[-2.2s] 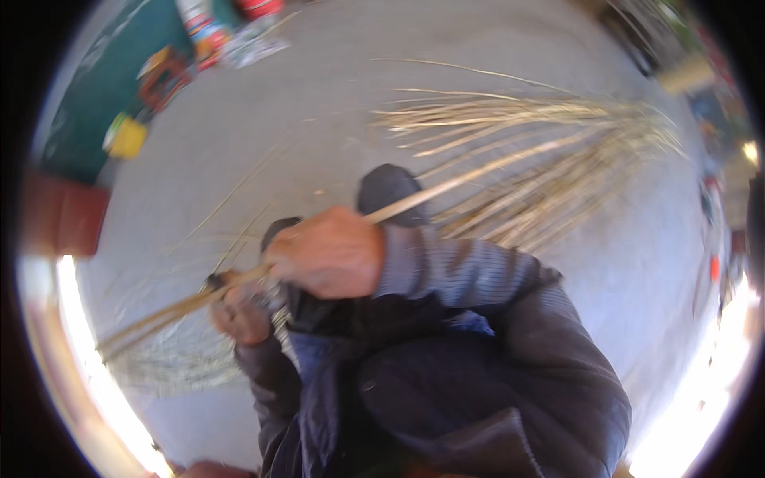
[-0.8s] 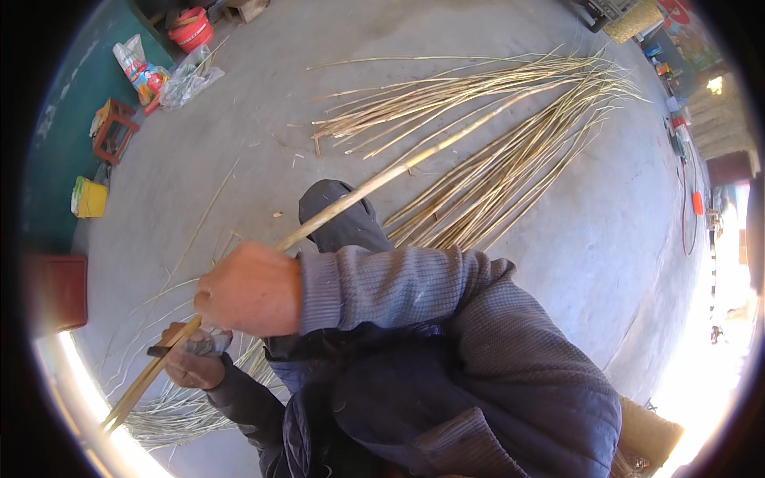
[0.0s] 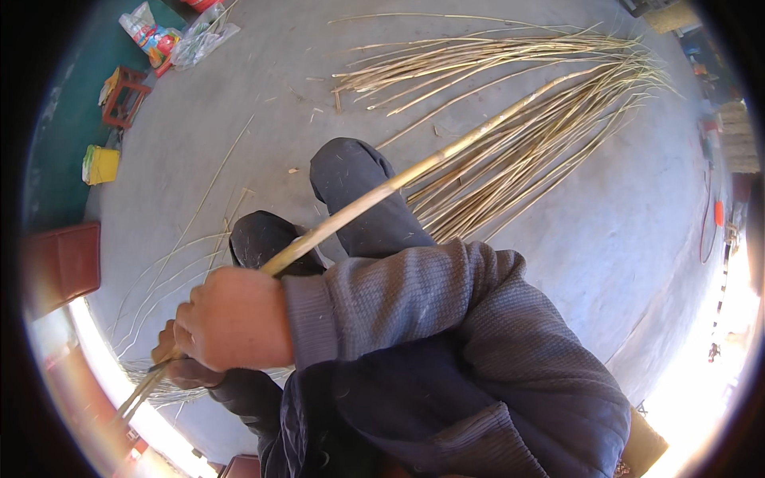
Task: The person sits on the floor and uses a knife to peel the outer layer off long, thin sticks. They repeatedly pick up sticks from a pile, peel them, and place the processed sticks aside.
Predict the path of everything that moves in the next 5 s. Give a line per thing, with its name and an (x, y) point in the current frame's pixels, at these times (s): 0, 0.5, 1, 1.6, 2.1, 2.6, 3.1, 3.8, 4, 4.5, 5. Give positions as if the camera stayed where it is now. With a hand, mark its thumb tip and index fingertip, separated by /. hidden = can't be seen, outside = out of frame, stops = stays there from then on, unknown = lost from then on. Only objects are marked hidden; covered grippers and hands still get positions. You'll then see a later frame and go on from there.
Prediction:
long split bamboo stick: (275, 264) (199, 300) (190, 306) (195, 307) (198, 306) (196, 281) (191, 288) (189, 290) (195, 295) (202, 285) (211, 274)
knife with cloth-wrapped handle: (173, 362) (183, 326) (198, 306) (196, 315) (217, 304) (173, 328) (200, 297) (202, 286) (216, 286) (176, 308) (225, 274)
left hand: (164, 381)/(179, 357) (176, 330)/(190, 316) (188, 309)/(191, 294) (187, 314)/(192, 302) (207, 298)/(208, 291) (164, 323)/(177, 310) (184, 298)/(191, 289) (193, 283)/(199, 273) (207, 285)/(216, 280) (180, 305)/(183, 294) (208, 276)/(218, 268)
right hand: (210, 343)/(202, 325) (220, 300)/(205, 285) (204, 309)/(205, 296) (207, 306)/(210, 296) (208, 310)/(204, 297) (216, 278)/(212, 265) (204, 287)/(205, 276) (209, 290)/(211, 279) (221, 290)/(219, 280) (233, 277)/(230, 266) (221, 278)/(232, 266)

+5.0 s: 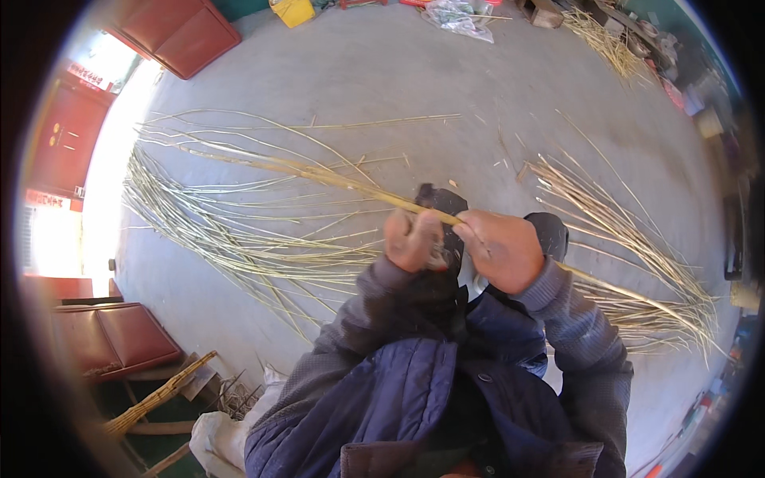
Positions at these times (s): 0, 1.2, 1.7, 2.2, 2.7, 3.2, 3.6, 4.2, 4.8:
long split bamboo stick: (442, 216) (432, 213) (432, 204) (430, 206) (417, 209) (391, 198) (397, 202) (422, 210) (428, 212)
knife with cloth-wrapped handle: (430, 222) (419, 225) (393, 211) (410, 219) (433, 229) (354, 200) (344, 204) (395, 221) (411, 227)
left hand: (419, 208)/(422, 210) (409, 205)/(416, 216) (379, 185)/(391, 201) (402, 198)/(411, 212) (429, 209)/(432, 220) (346, 177)/(355, 192) (337, 181)/(345, 194) (388, 194)/(395, 212) (407, 201)/(410, 214)
right hand: (457, 231)/(467, 231) (438, 223)/(450, 230) (452, 215)/(461, 219) (444, 215)/(452, 220) (441, 221)/(450, 225) (471, 227)/(478, 233) (452, 221)/(461, 227) (443, 220)/(453, 227) (442, 222)/(451, 226)

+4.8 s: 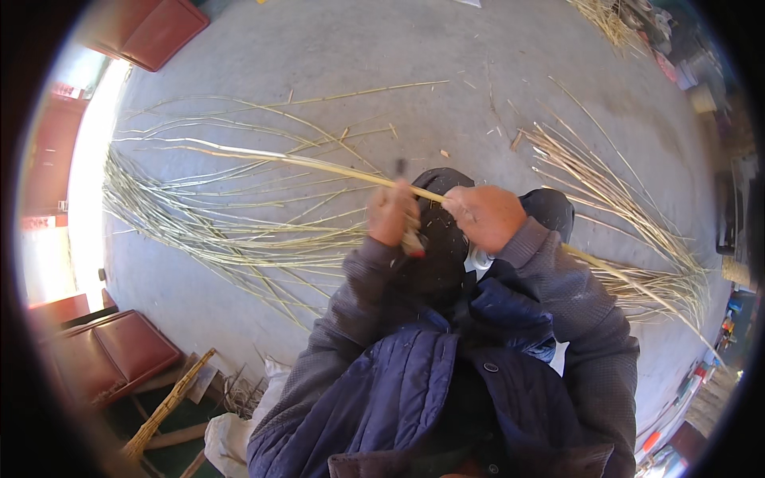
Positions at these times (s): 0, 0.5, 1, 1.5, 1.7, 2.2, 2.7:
long split bamboo stick: (428, 195) (425, 193) (408, 193) (425, 192) (424, 195) (413, 191) (420, 189)
knife with cloth-wrapped handle: (408, 209) (372, 198) (422, 214) (387, 200) (412, 209) (423, 213) (402, 202)
left hand: (401, 181)/(406, 195) (359, 172)/(371, 188) (417, 190)/(421, 204) (378, 175)/(390, 188) (403, 181)/(410, 198) (419, 188)/(421, 198) (396, 179)/(400, 196)

